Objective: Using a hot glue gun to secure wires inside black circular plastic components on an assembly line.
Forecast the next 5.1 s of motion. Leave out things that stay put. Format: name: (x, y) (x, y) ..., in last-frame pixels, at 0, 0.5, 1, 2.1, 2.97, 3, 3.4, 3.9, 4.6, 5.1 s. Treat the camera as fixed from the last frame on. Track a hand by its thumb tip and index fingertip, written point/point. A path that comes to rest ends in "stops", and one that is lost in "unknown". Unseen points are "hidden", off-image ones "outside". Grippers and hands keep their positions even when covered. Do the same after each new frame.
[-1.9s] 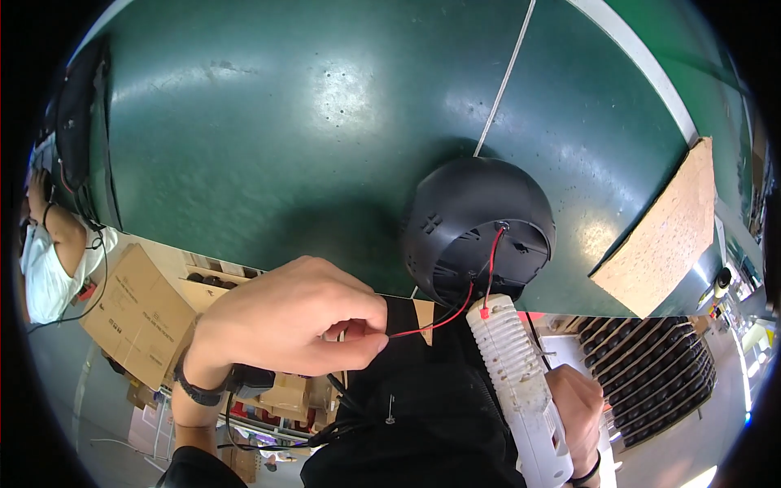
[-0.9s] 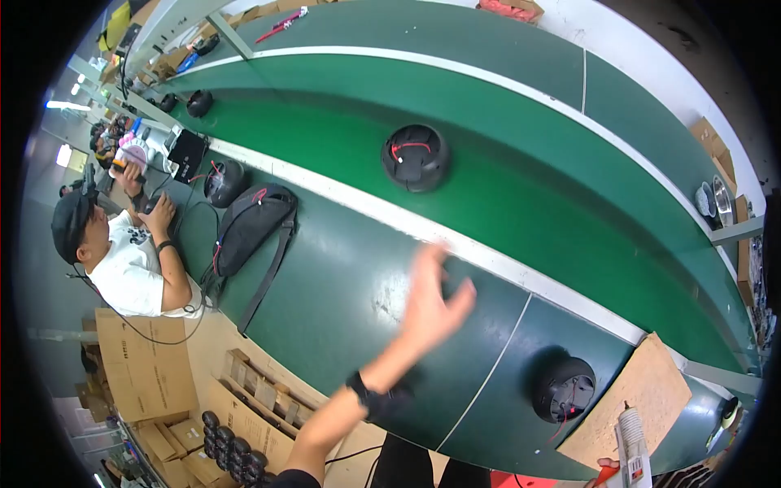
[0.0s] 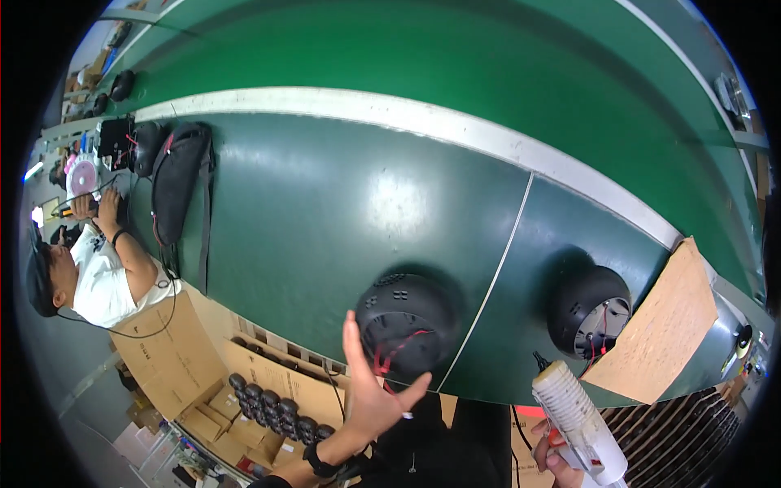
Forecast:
white hot glue gun: (581, 423) (527, 444) (457, 431) (456, 426) (484, 431) (489, 432) (505, 450) (484, 447) (483, 446) (486, 451)
round black plastic housing with wires: (403, 326) (444, 331) stops
left hand: (426, 378)/(349, 320) (437, 371)/(424, 361) (437, 332)/(425, 334) (420, 358)/(417, 359) (412, 378)/(416, 362) (411, 390)/(417, 374) (412, 366)/(417, 361) (435, 343)/(436, 339) (382, 411)/(386, 416) (386, 396)/(388, 400)
right hand: (548, 452)/(551, 430) (511, 455)/(518, 439) (469, 449)/(483, 427) (466, 448)/(481, 424) (480, 451)/(491, 429) (485, 452)/(495, 430) (500, 465)/(505, 446) (478, 466)/(487, 444) (480, 464)/(489, 442) (480, 466)/(493, 440)

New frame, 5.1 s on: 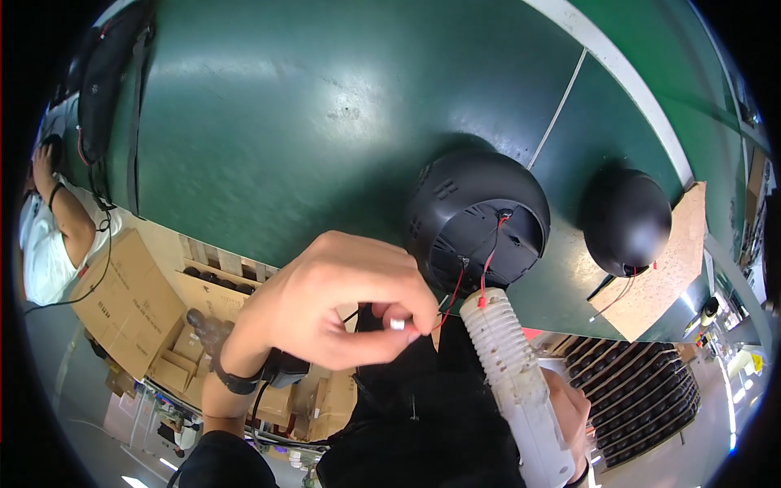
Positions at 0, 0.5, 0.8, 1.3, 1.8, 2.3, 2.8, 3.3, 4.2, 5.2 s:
white hot glue gun: (519, 388) (579, 393) (681, 386) (700, 353) hidden hidden hidden hidden hidden (631, 405)
round black plastic housing with wires: (626, 222) (626, 222) (626, 222) (626, 222) (618, 173) (412, 283) (241, 296) (267, 326) (271, 328) hidden
round black plastic housing with wires: (477, 224) (488, 226) (452, 216) (380, 273) (331, 366) (324, 369) (331, 358) (294, 338) (295, 331) hidden
left hand: (405, 327)/(415, 334) (427, 279)/(476, 177) (436, 273)/(427, 165) (408, 316)/(314, 271) (364, 384)/(304, 374) (339, 376)/(322, 381) (324, 362)/(338, 366) (291, 335)/(299, 350) (297, 332)/(310, 335) (269, 362)/(265, 354)
right hand: (511, 407)/(527, 374) (547, 429)/(558, 402) (628, 364)/(640, 347) (629, 271)/(663, 266) (599, 175)/(630, 106) (411, 289)/(409, 199) (256, 306)/(222, 280) (275, 332)/(252, 324) (281, 327)/(268, 321) (298, 337)/(292, 323)

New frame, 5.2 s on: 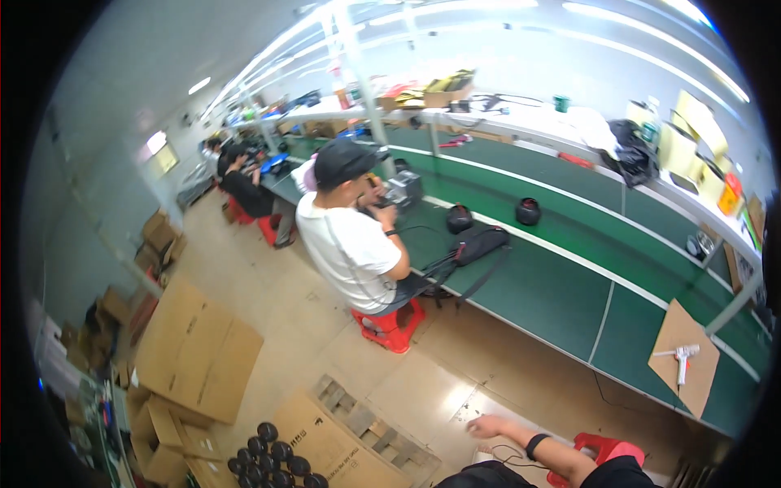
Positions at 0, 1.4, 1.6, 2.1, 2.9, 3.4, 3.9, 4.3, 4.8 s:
white hot glue gun: (685, 355) (688, 339) (685, 341) (686, 337) (672, 321) (668, 338) (664, 341) stops
round black plastic housing with wires: (527, 211) (527, 211) (527, 211) (527, 211) (546, 226) (559, 263) (584, 305) (586, 305) (590, 297)
left hand: (390, 477)/(390, 470) (503, 350)/(501, 309) (503, 349)/(497, 315) (536, 277)/(536, 273) (546, 228)/(528, 223) (552, 263)/(544, 255) (571, 309)/(564, 308) (590, 303)/(585, 305) (588, 313)/(586, 314)
right hand: (471, 435)/(466, 429) (661, 381)/(667, 379) (668, 378)/(678, 375) (674, 370)/(675, 373) (660, 366)/(658, 371) (654, 383)/(655, 381) (651, 383)/(652, 380) (644, 388)/(646, 383) (645, 393)/(646, 388)

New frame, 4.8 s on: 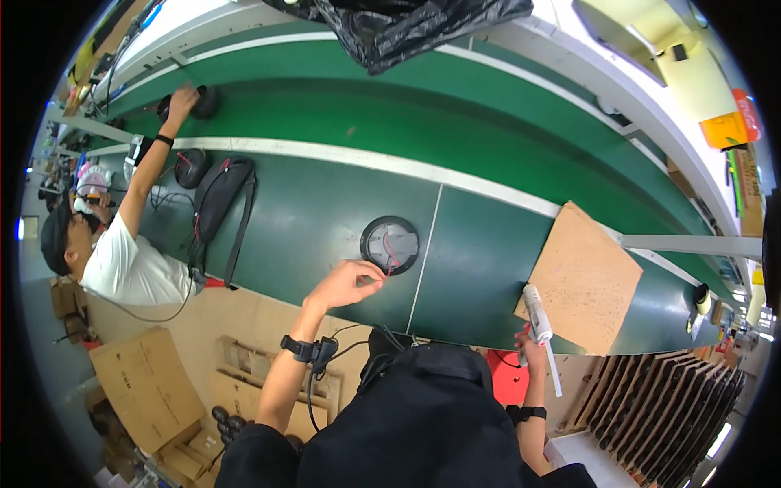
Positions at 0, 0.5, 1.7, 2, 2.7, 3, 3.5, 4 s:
white hot glue gun: (537, 314) (527, 307) (450, 326) (431, 325) (430, 323) (434, 324) (442, 318) (481, 321)
round black plastic housing with wires: (389, 245) (394, 244) (397, 264) stops
left hand: (383, 281)/(384, 279) (387, 264)/(394, 249) (404, 226)/(399, 230) (406, 226)/(401, 231) (395, 233)/(392, 232) (374, 275)/(374, 270) (373, 263)/(373, 254) (383, 295)/(385, 289)
right hand: (522, 336)/(525, 326) (512, 330)/(514, 317) (443, 331)/(447, 320) (435, 329)/(437, 316) (433, 329)/(436, 318) (437, 328)/(441, 320) (436, 328)/(441, 316) (468, 335)/(475, 323)

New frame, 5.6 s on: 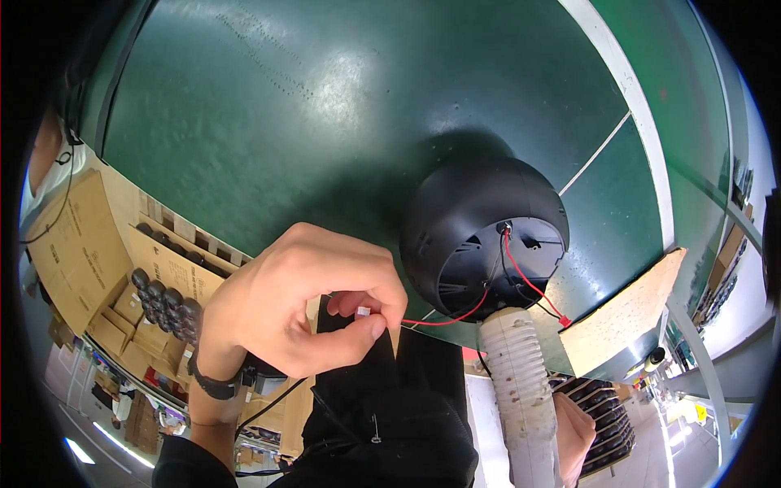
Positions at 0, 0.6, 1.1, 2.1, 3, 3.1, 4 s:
white hot glue gun: (522, 400) (533, 399) (597, 380) (576, 398) (521, 376) (516, 376) (472, 369)
round black plastic housing with wires: (484, 238) (484, 238) (474, 240) (626, 254) stops
round black plastic housing with wires: hidden hidden hidden hidden (473, 227) (471, 222) (489, 225)
left hand: (364, 323)/(382, 325) (366, 325)/(378, 322) (412, 302)/(432, 187) unknown
right hand: (342, 242)/(367, 177) (504, 453)/(529, 397) (556, 417)/(566, 391) (531, 424)/(546, 408) (480, 409)/(492, 374) (480, 407)/(491, 374) (463, 408)/(494, 373)

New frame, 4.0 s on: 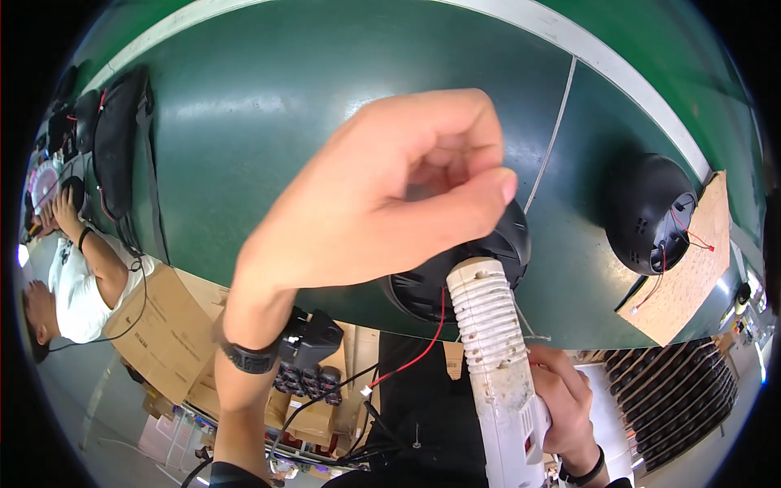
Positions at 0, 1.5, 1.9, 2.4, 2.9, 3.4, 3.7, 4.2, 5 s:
white hot glue gun: (499, 372) (566, 385) (525, 410) (506, 393) (514, 394) (525, 393) (578, 399) (695, 319) (712, 301)
round black plastic housing with wires: (650, 213) (650, 213) (650, 213) (650, 213) (650, 213) (650, 213) (650, 213) (650, 213) (638, 191)
round black plastic housing with wires: (459, 250) (459, 250) (459, 250) (459, 250) (459, 250) (459, 250) (459, 250) (470, 240) (407, 425)
left hand: (496, 197)/(474, 195) (384, 380)/(369, 321) (415, 284)/(405, 285) (453, 241)/(446, 251) (352, 330)/(348, 329) (362, 331)/(359, 325) (365, 259)/(372, 214) (448, 297)/(395, 178) (447, 414)/(377, 408)
right hand: (497, 410)/(517, 374) (540, 435)/(553, 411) (533, 426)/(543, 407) (522, 425)/(534, 398) (522, 427)/(539, 404) (527, 417)/(543, 389) (552, 446)/(576, 395) (671, 330)/(683, 314) (617, 217)/(659, 126)

